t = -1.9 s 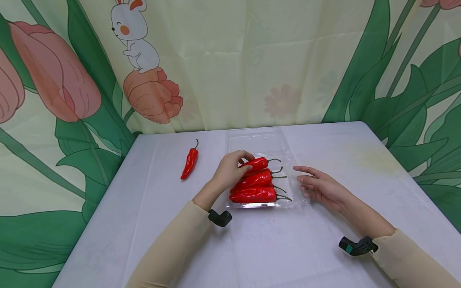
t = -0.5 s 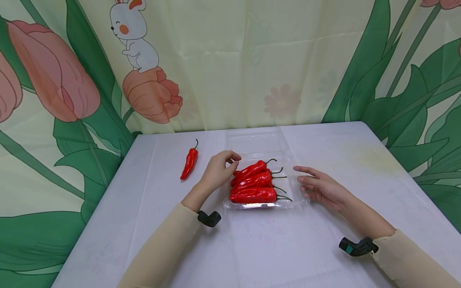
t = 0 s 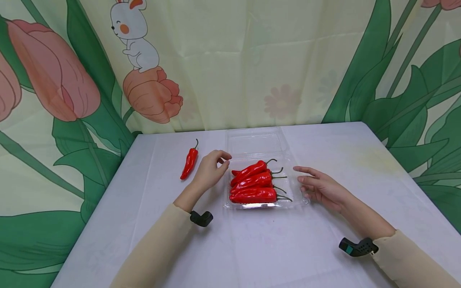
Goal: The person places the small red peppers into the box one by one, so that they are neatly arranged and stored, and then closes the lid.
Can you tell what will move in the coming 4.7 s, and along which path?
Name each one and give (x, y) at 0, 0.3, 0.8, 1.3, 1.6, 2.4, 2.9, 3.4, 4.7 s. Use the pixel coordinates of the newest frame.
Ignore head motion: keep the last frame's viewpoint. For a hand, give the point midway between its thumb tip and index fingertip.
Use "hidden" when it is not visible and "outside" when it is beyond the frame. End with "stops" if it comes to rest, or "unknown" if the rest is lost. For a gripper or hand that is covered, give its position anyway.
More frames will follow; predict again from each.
small red pepper with a green stem: (190, 162) (190, 162) (190, 162) (191, 159) (192, 158) (192, 167) (196, 167) (199, 164) (220, 157)
left hand: (232, 162) (226, 162) (216, 157) (205, 152) (196, 152) (193, 158) (195, 156) (197, 154) (217, 145)

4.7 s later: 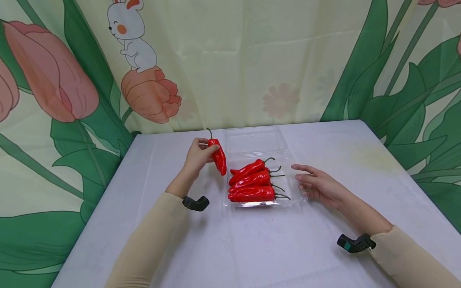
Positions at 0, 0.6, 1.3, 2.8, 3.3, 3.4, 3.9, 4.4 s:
small red pepper with a green stem: (218, 156) (233, 156) (254, 159) (290, 175) (284, 180) stops
left hand: (215, 144) (229, 143) (250, 146) (285, 159) (276, 159) (271, 157) (236, 147) (218, 146)
right hand: (298, 171) (298, 171) (298, 171) (300, 172) (298, 172) (298, 172) (298, 167) (298, 145)

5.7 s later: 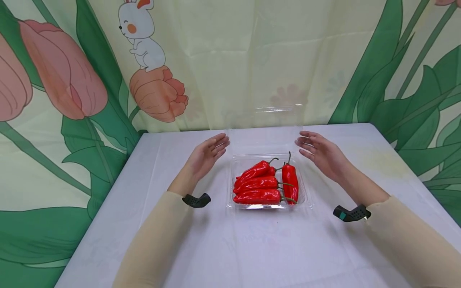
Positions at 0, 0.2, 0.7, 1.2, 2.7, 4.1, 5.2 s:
clear plastic box with a hinged lid: (267, 168) (267, 170) (268, 177) (269, 179) (269, 183) (267, 175) (267, 177)
left hand: (223, 136) (224, 142) (227, 159) (230, 171) (232, 212) (225, 156) (227, 143)
right hand: (309, 134) (309, 138) (308, 157) (310, 172) (310, 211) (303, 152) (305, 143)

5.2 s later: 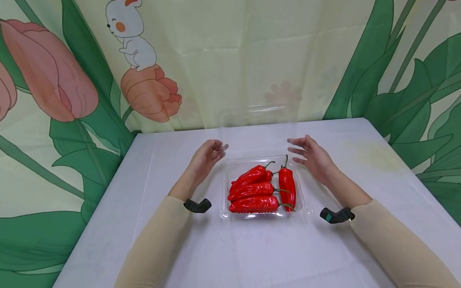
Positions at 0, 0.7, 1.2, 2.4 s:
clear plastic box with a hinged lid: (262, 174) (264, 179) (264, 186) (264, 190)
left hand: (221, 142) (221, 151) (225, 173) (229, 220)
right hand: (299, 139) (298, 152) (303, 163) (308, 221)

